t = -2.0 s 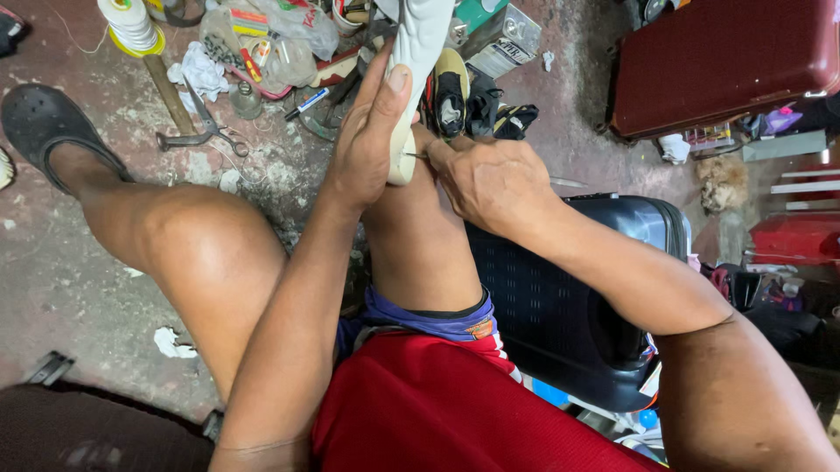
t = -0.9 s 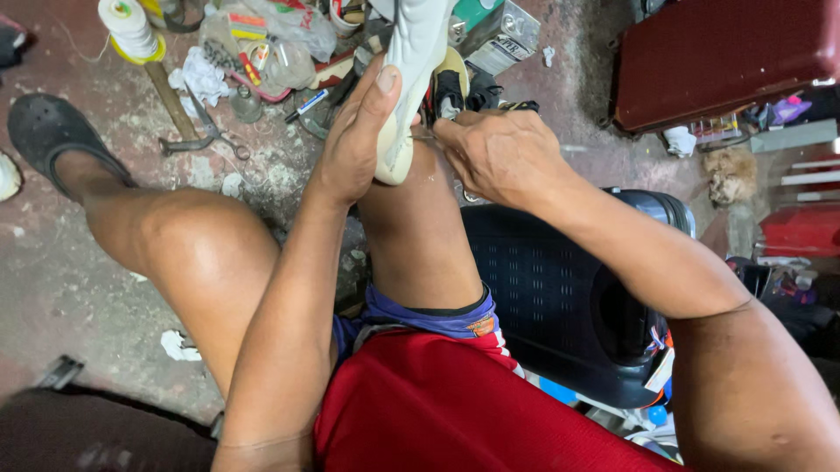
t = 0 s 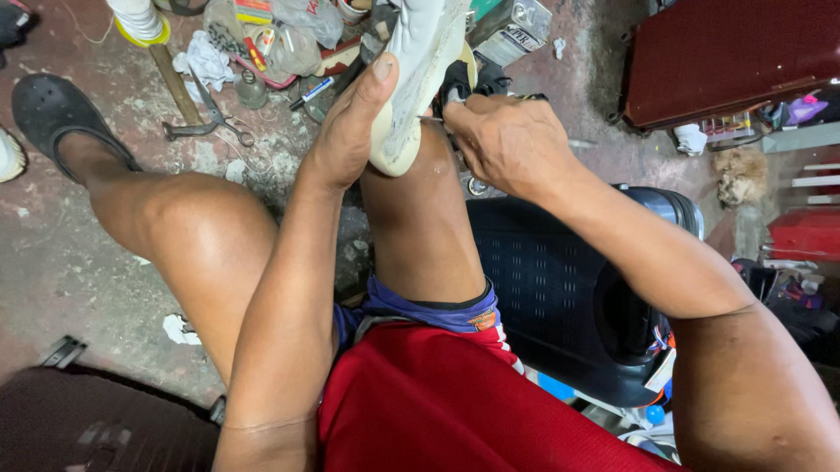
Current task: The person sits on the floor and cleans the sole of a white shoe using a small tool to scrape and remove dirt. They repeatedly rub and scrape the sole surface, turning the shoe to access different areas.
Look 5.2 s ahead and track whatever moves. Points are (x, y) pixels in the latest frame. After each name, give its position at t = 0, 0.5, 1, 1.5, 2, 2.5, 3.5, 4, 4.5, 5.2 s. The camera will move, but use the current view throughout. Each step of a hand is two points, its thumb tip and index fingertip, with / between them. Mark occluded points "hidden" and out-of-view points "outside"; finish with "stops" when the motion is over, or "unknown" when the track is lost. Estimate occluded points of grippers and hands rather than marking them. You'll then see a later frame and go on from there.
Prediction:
white rubber shoe sole: (425, 39) (425, 41) (441, 48) (416, 40) (444, 59) (428, 54) (427, 56) (424, 58) (425, 53) (392, 39)
small metal scraping blade: (440, 121) (436, 127) (440, 141) (439, 133) (439, 130) (433, 131) (433, 130) (431, 130) (422, 147) (427, 109)
left hand: (378, 69)/(424, 54) (384, 75)/(421, 44) (396, 87)/(429, 51) (357, 74)/(422, 74) (412, 105)/(420, 47) (396, 83)/(417, 37) (405, 82)/(424, 29) (396, 87)/(417, 33) (397, 76)/(418, 37) (356, 63)/(391, 34)
right hand: (450, 132)/(461, 125) (450, 142)/(457, 132) (459, 148)/(457, 136) (452, 144)/(461, 137) (451, 147)/(462, 139) (444, 144)/(457, 136) (443, 142)/(454, 140) (447, 139)/(459, 135) (432, 153)/(441, 146) (415, 115)/(425, 110)

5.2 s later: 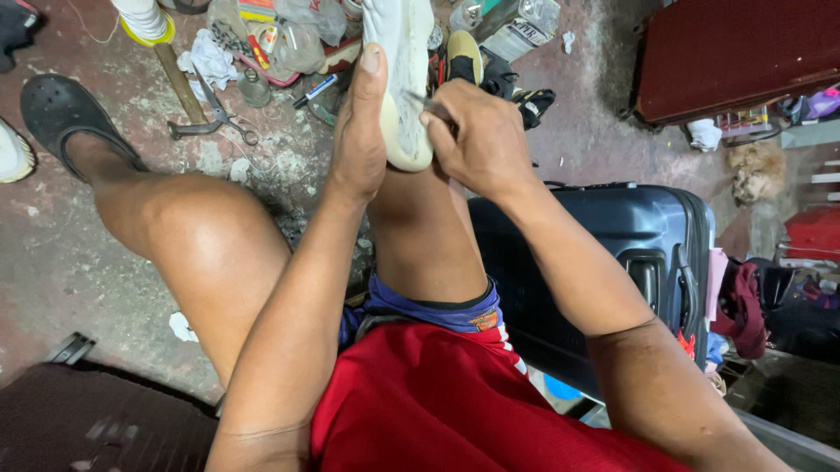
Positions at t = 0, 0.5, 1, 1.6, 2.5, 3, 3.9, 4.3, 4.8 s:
white rubber shoe sole: (400, 39) (361, 25) (360, 31) (354, 16) (429, 13) (454, 21) (475, 36) (483, 45) (433, 38)
small metal scraping blade: (437, 110) (425, 118) (455, 106) (471, 126) (475, 142) (445, 136) (454, 131) (451, 141) (441, 123)
left hand: (364, 65)/(401, 34) (319, 59)/(360, 22) (316, 65)/(375, 32) (298, 78)/(389, 41) (405, 67)/(420, 11) (425, 81)/(419, 10) (428, 121)/(430, 25) (433, 124)/(430, 27) (413, 99)/(410, 17)
right hand: (425, 116)/(435, 110) (414, 123)/(421, 113) (427, 116)/(436, 118) (453, 132)/(461, 136) (484, 155)/(487, 149) (458, 156)/(461, 144) (457, 148)/(458, 124) (457, 160)/(455, 144) (464, 149)/(462, 129)

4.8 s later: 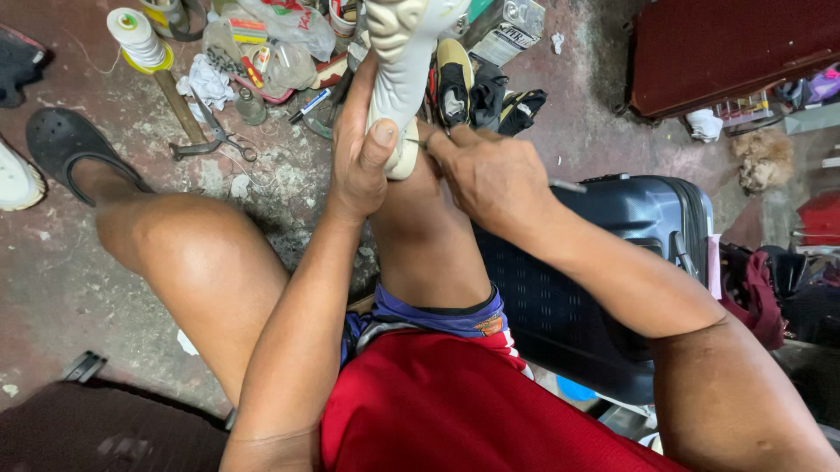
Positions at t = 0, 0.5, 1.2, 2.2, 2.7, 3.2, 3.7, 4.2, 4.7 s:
white rubber shoe sole: (403, 66) (401, 73) (376, 79) (426, 308) (388, 346) (352, 400) (347, 393) (338, 398) (315, 397)
small metal scraping blade: (423, 143) (425, 163) (445, 164) (475, 160) (439, 178) (428, 164) (430, 181) (432, 194) (403, 236)
left hand: (386, 129)/(381, 45) (387, 141)/(382, 55) (361, 160)/(377, 69) (424, 197)/(442, 138) (351, 248)/(391, 179) (287, 317)/(320, 252) (262, 324)/(304, 266) (266, 319)/(305, 263) (242, 309)/(284, 252)
right hand: (447, 166)/(444, 147) (442, 177)/(442, 164) (436, 171)/(433, 166) (447, 173)/(450, 161) (442, 187)/(428, 177) (437, 174)/(424, 183) (424, 188)/(431, 189) (440, 179)/(436, 217) (367, 255)/(415, 239)

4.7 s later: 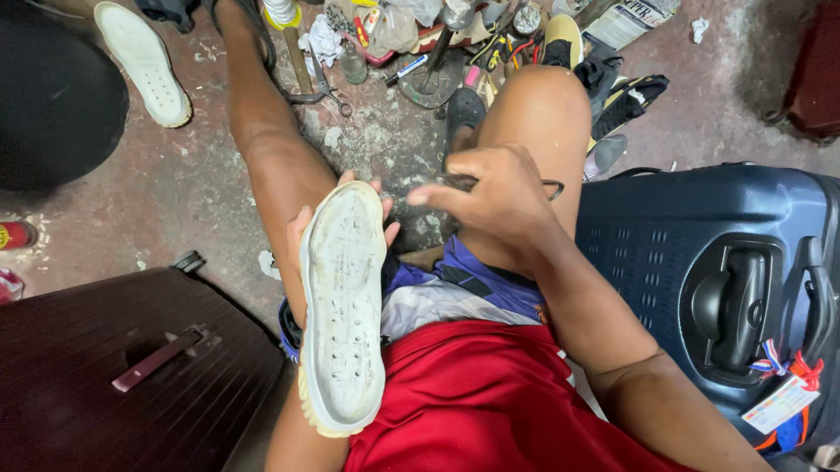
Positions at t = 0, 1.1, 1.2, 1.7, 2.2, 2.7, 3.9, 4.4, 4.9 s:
white rubber shoe sole: (344, 308) (362, 282) (361, 283) (360, 282) (356, 269) (356, 278) (356, 273) (323, 262) (315, 257)
small metal scraping blade: (459, 181) (370, 195) (373, 197) (371, 196) (373, 173) (375, 219) (370, 194) (370, 199) (365, 212)
left hand: (304, 210)/(353, 175) (326, 193)/(345, 168) (323, 194)/(344, 167) (323, 192)/(344, 165) (320, 192)/(342, 165) (318, 194)/(340, 166) (318, 192)/(344, 160) (254, 201)/(306, 150) (237, 208)/(273, 146)
right hand: (420, 190)/(471, 189) (394, 204)/(373, 188) (396, 204)/(375, 187) (398, 205)/(377, 188) (400, 203)/(380, 182) (393, 223)/(388, 216) (392, 216)/(376, 195) (389, 211)/(374, 199) (346, 224)/(356, 218)

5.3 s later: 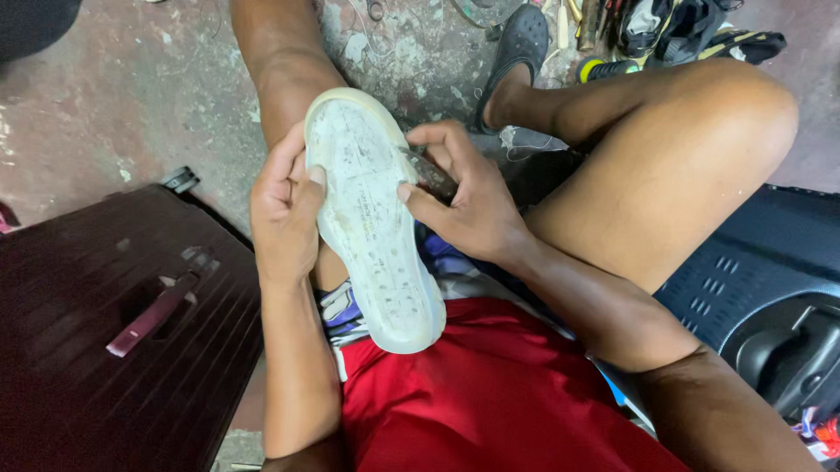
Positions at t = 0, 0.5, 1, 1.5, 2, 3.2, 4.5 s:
white rubber shoe sole: (373, 223) (362, 238) (366, 219) (369, 210) (374, 209) (375, 201) (377, 202)
small metal scraping blade: (423, 163) (412, 189) (410, 144) (348, 156) (317, 173) hidden hidden
left hand: (320, 172)/(311, 124) (236, 186)/(307, 120) (254, 146)/(288, 85) (279, 182)/(294, 119) (273, 178)/(293, 118) (271, 180)/(290, 121) (271, 172)/(295, 110)
right hand: (404, 193)/(414, 146) (393, 200)/(392, 151) (415, 156)/(422, 145) (350, 168)/(346, 149) (337, 190)/(322, 164) (333, 193)/(318, 164) (331, 189)/(315, 151)

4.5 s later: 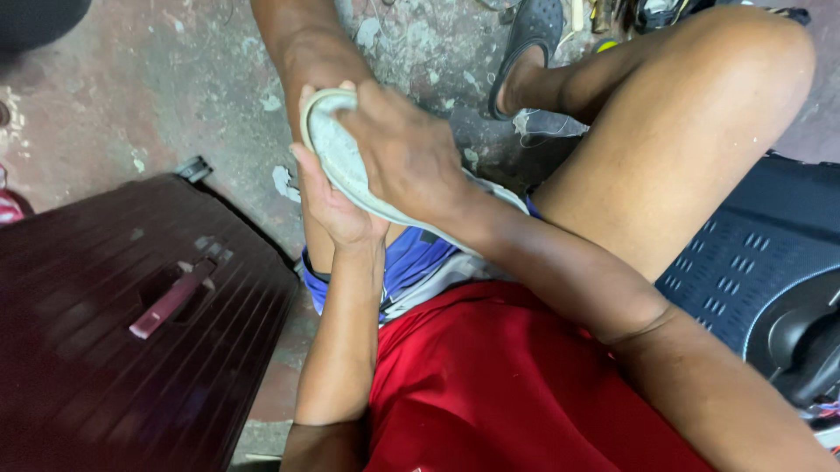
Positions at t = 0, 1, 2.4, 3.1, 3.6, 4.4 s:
white rubber shoe sole: (394, 181) (394, 173) (390, 181) (410, 213) (410, 224) (412, 233)
small metal scraping blade: hidden hidden hidden (447, 98) (439, 112) (422, 125)
left hand: (289, 148)/(313, 87) (288, 143)/(313, 88) (290, 144)/(315, 90) (308, 112)/(350, 94) (356, 143)/(338, 118) (354, 120)/(344, 110)
right hand: (350, 164)/(335, 124) (362, 150)/(351, 110) (353, 159)/(339, 125) (400, 112)/(397, 102) (396, 123)/(393, 109) (397, 139)/(406, 111)

